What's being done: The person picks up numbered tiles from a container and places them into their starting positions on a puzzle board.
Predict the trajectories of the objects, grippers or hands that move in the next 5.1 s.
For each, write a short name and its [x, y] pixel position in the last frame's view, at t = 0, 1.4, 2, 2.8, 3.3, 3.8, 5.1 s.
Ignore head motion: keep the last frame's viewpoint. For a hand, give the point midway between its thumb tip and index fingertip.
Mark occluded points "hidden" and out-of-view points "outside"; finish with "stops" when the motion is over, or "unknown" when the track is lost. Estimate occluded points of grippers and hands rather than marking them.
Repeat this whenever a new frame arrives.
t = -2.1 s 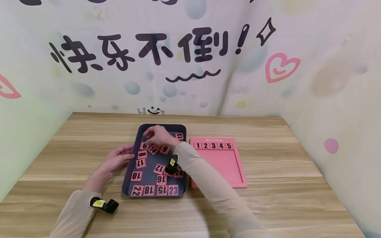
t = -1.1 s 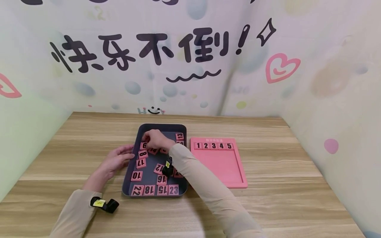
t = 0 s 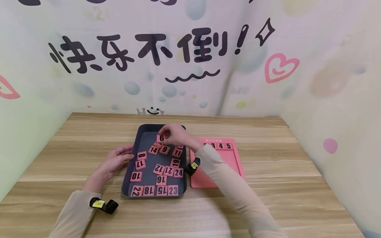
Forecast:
pink number 6 tile: [161, 138] [198, 155] [198, 153] stops
pink number 7 tile: [158, 145] [158, 145] [158, 145] [158, 145] [157, 144] [158, 143] [181, 141]
right hand: [160, 138] [198, 155] [198, 153] [165, 134] [157, 140] [156, 143] [180, 140]

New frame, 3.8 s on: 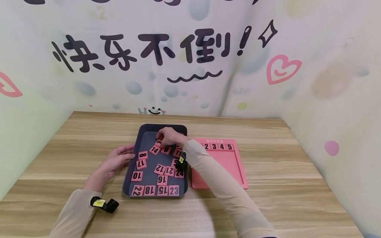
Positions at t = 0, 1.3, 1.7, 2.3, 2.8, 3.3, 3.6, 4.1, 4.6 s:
pink number 7 tile: [159, 143] [183, 141] [204, 152] [210, 158] [207, 152] stops
right hand: [158, 143] [182, 141] [203, 152] [210, 159] [209, 154] [194, 143] [170, 140] [146, 148] [143, 153]

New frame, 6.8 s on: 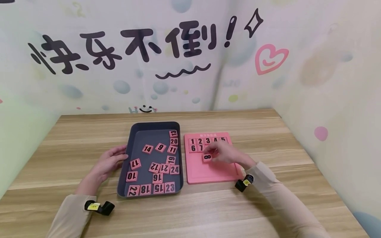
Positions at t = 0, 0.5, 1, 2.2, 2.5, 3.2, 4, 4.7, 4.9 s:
pink number 8 tile: [207, 157] [210, 159] [210, 153] hidden hidden [209, 147] stops
right hand: [208, 158] [209, 158] [208, 154] [191, 141] [173, 141] [156, 143] [157, 145] stops

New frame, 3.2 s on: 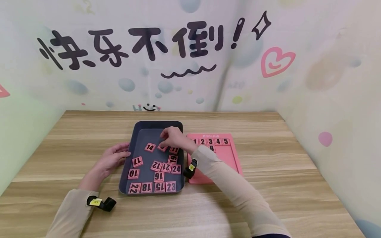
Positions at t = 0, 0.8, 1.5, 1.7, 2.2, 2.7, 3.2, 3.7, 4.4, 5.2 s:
pink number 9 tile: [163, 147] [162, 147] [161, 145] [162, 145] [172, 141] [196, 140] [213, 146] [221, 152] [220, 148] [220, 148]
right hand: [160, 142] [160, 144] [159, 146] [159, 145] [169, 142] [193, 141] [211, 146] [220, 153] [222, 150] [197, 140]

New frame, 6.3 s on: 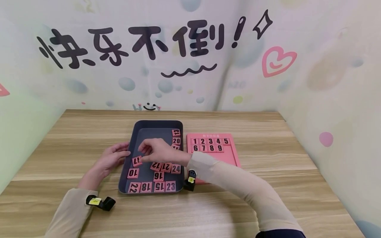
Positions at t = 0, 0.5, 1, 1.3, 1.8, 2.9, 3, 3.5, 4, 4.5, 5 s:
pink number 10 tile: [133, 173] [133, 173] [133, 173] [133, 173] [136, 170] [184, 153] [189, 154] [207, 163] [213, 163] [214, 164] [216, 162]
right hand: [140, 156] [135, 168] [134, 173] [134, 173] [136, 171] [185, 155] [191, 155] [208, 164] [214, 163] stops

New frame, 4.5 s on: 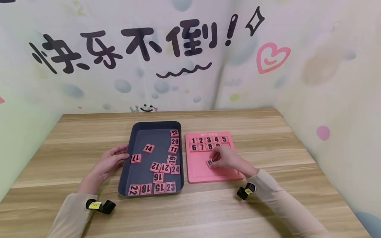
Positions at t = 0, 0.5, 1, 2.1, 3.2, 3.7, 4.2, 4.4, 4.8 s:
pink number 10 tile: [212, 163] [214, 160] [217, 161] [228, 151] hidden [225, 145] stops
pink number 11 tile: [173, 149] [173, 149] [173, 149] [173, 149] [173, 149] [173, 149] [171, 150] [169, 151] [162, 150]
right hand: [210, 163] [212, 162] [214, 162] [227, 152] [196, 135] [173, 141] [166, 147] [164, 148] [157, 149]

